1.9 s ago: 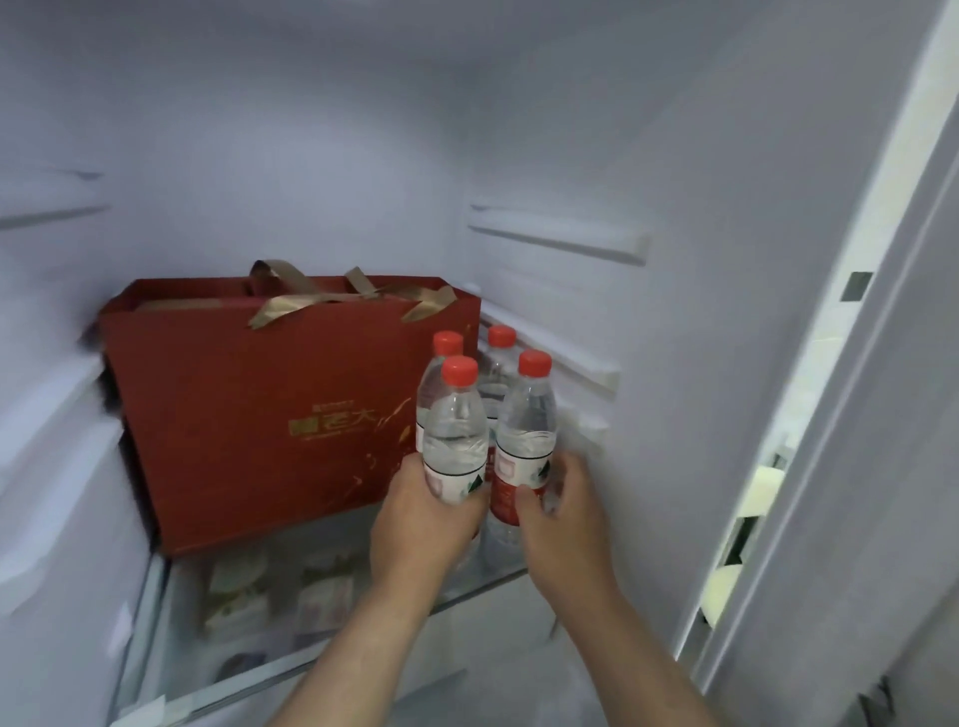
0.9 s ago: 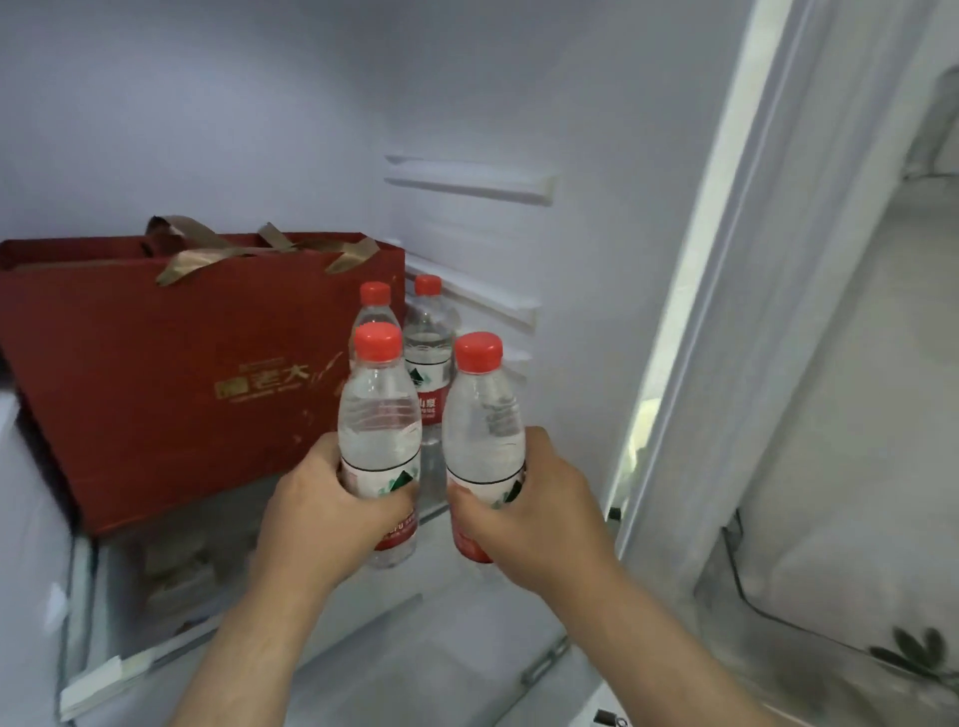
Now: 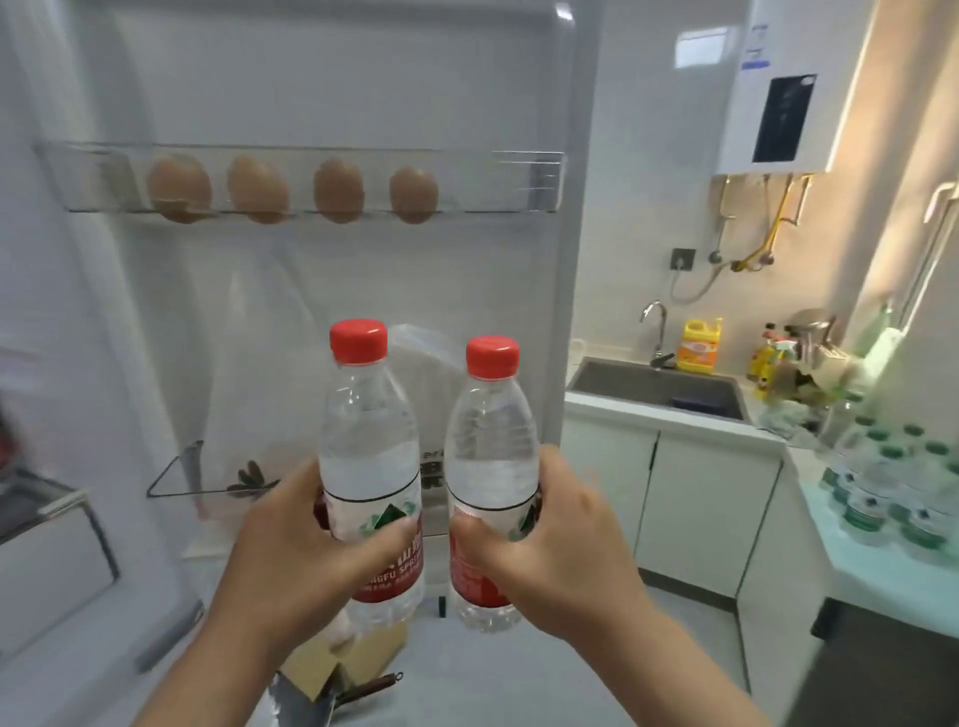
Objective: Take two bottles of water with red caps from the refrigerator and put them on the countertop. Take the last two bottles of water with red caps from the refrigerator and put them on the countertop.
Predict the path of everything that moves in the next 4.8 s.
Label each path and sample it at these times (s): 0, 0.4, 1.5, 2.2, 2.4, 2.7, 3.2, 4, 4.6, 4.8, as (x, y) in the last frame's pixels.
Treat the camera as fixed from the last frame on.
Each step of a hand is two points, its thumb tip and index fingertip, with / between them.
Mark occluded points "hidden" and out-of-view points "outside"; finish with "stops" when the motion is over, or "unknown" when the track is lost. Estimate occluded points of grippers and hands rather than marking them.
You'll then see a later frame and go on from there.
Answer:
red-capped water bottle: (372, 477) (766, 481) outside (948, 477) (926, 485) (923, 494) (917, 504) (945, 512) stops
red-capped water bottle: (491, 483) (947, 518) outside outside outside outside outside outside stops
left hand: (418, 536)/(386, 483) (783, 554)/(757, 494) outside (957, 510)/(932, 493) (938, 516)/(913, 499) (934, 524)/(909, 507) (934, 535)/(904, 514) (950, 455)/(912, 436) (921, 428)/(885, 404) (928, 422)/(867, 396)
right hand: (457, 523)/(491, 483) (876, 539)/(920, 516) outside outside outside outside outside outside outside (958, 419)/(937, 389)

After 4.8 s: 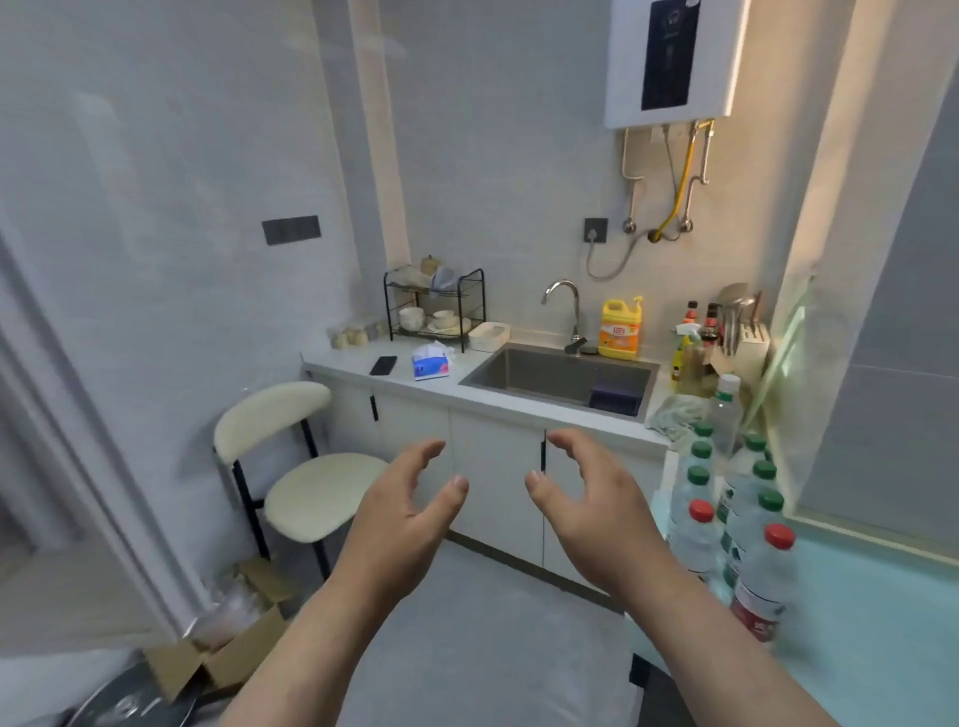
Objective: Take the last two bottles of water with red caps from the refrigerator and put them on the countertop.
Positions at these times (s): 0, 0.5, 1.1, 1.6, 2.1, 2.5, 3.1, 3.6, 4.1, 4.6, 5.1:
left hand: (466, 478)/(447, 433) outside unknown
right hand: (530, 470)/(545, 422) outside outside outside outside outside outside outside outside outside outside

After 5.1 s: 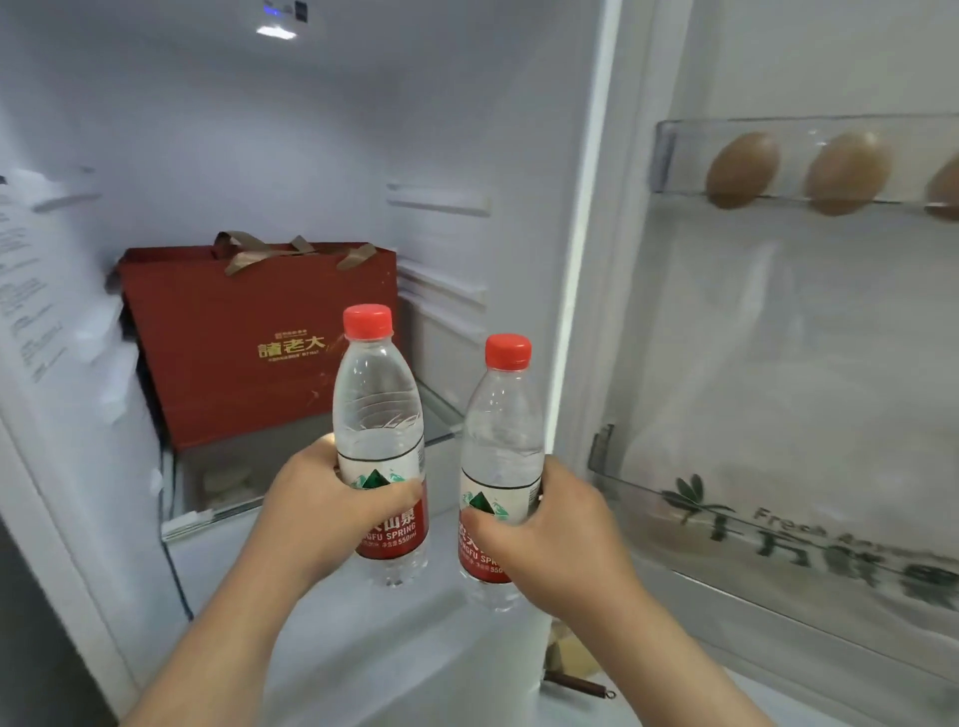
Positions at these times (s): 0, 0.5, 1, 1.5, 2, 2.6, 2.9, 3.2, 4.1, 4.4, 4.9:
red-capped water bottle: (381, 445) (823, 584) outside hidden hidden hidden hidden hidden hidden hidden hidden
red-capped water bottle: (499, 471) outside hidden hidden hidden hidden hidden hidden hidden hidden hidden
left hand: (424, 494)/(399, 456) (923, 709)/(856, 602) outside unknown
right hand: (468, 511)/(495, 485) outside unknown

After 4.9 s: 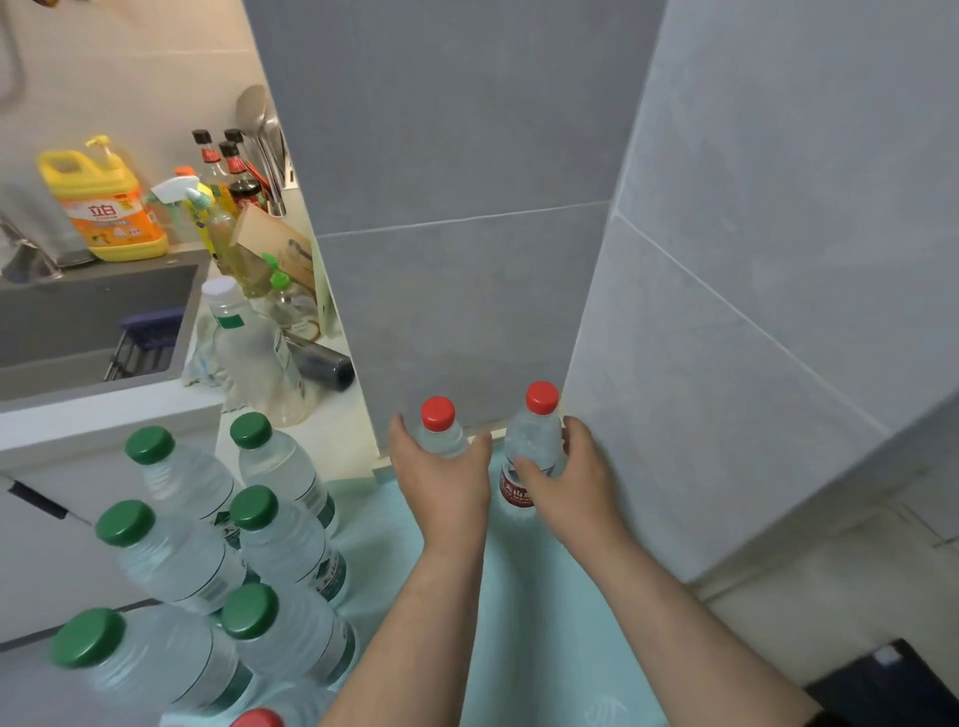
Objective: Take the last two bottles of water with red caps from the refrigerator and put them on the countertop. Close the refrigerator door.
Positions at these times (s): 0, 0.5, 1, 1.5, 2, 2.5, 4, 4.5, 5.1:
red-capped water bottle: (532, 444) (495, 498) (495, 498) (495, 498) hidden hidden hidden hidden hidden
left hand: (489, 430)/(418, 410) (398, 360)/(346, 307) outside unknown
right hand: (515, 459)/(537, 438) (469, 391)/(516, 330) (145, 533)/(241, 372) unknown

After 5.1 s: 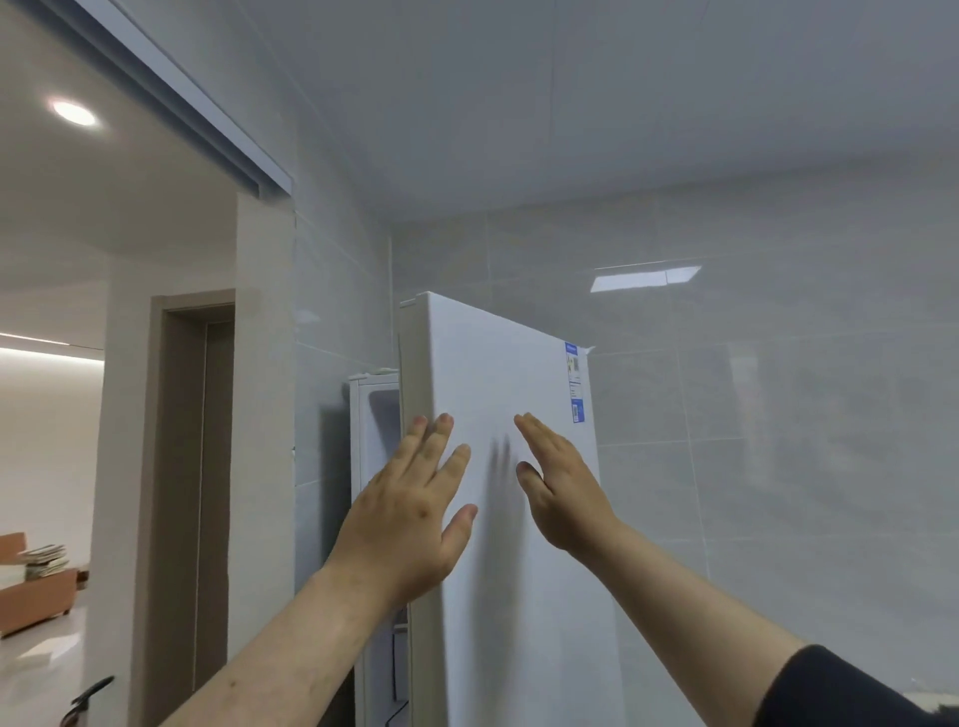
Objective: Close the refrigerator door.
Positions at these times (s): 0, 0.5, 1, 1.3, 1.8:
white refrigerator door: (509, 540) (472, 528) (466, 516) (473, 510) (481, 501)
left hand: (467, 506)/(460, 451) (387, 484)/(370, 438) (361, 471)/(344, 435) (361, 470)/(347, 436) (371, 470)/(360, 442)
right hand: (524, 463)/(517, 414) (474, 460)/(474, 420) (466, 467)/(462, 436) (458, 469)/(458, 439) (456, 469)/(461, 440)

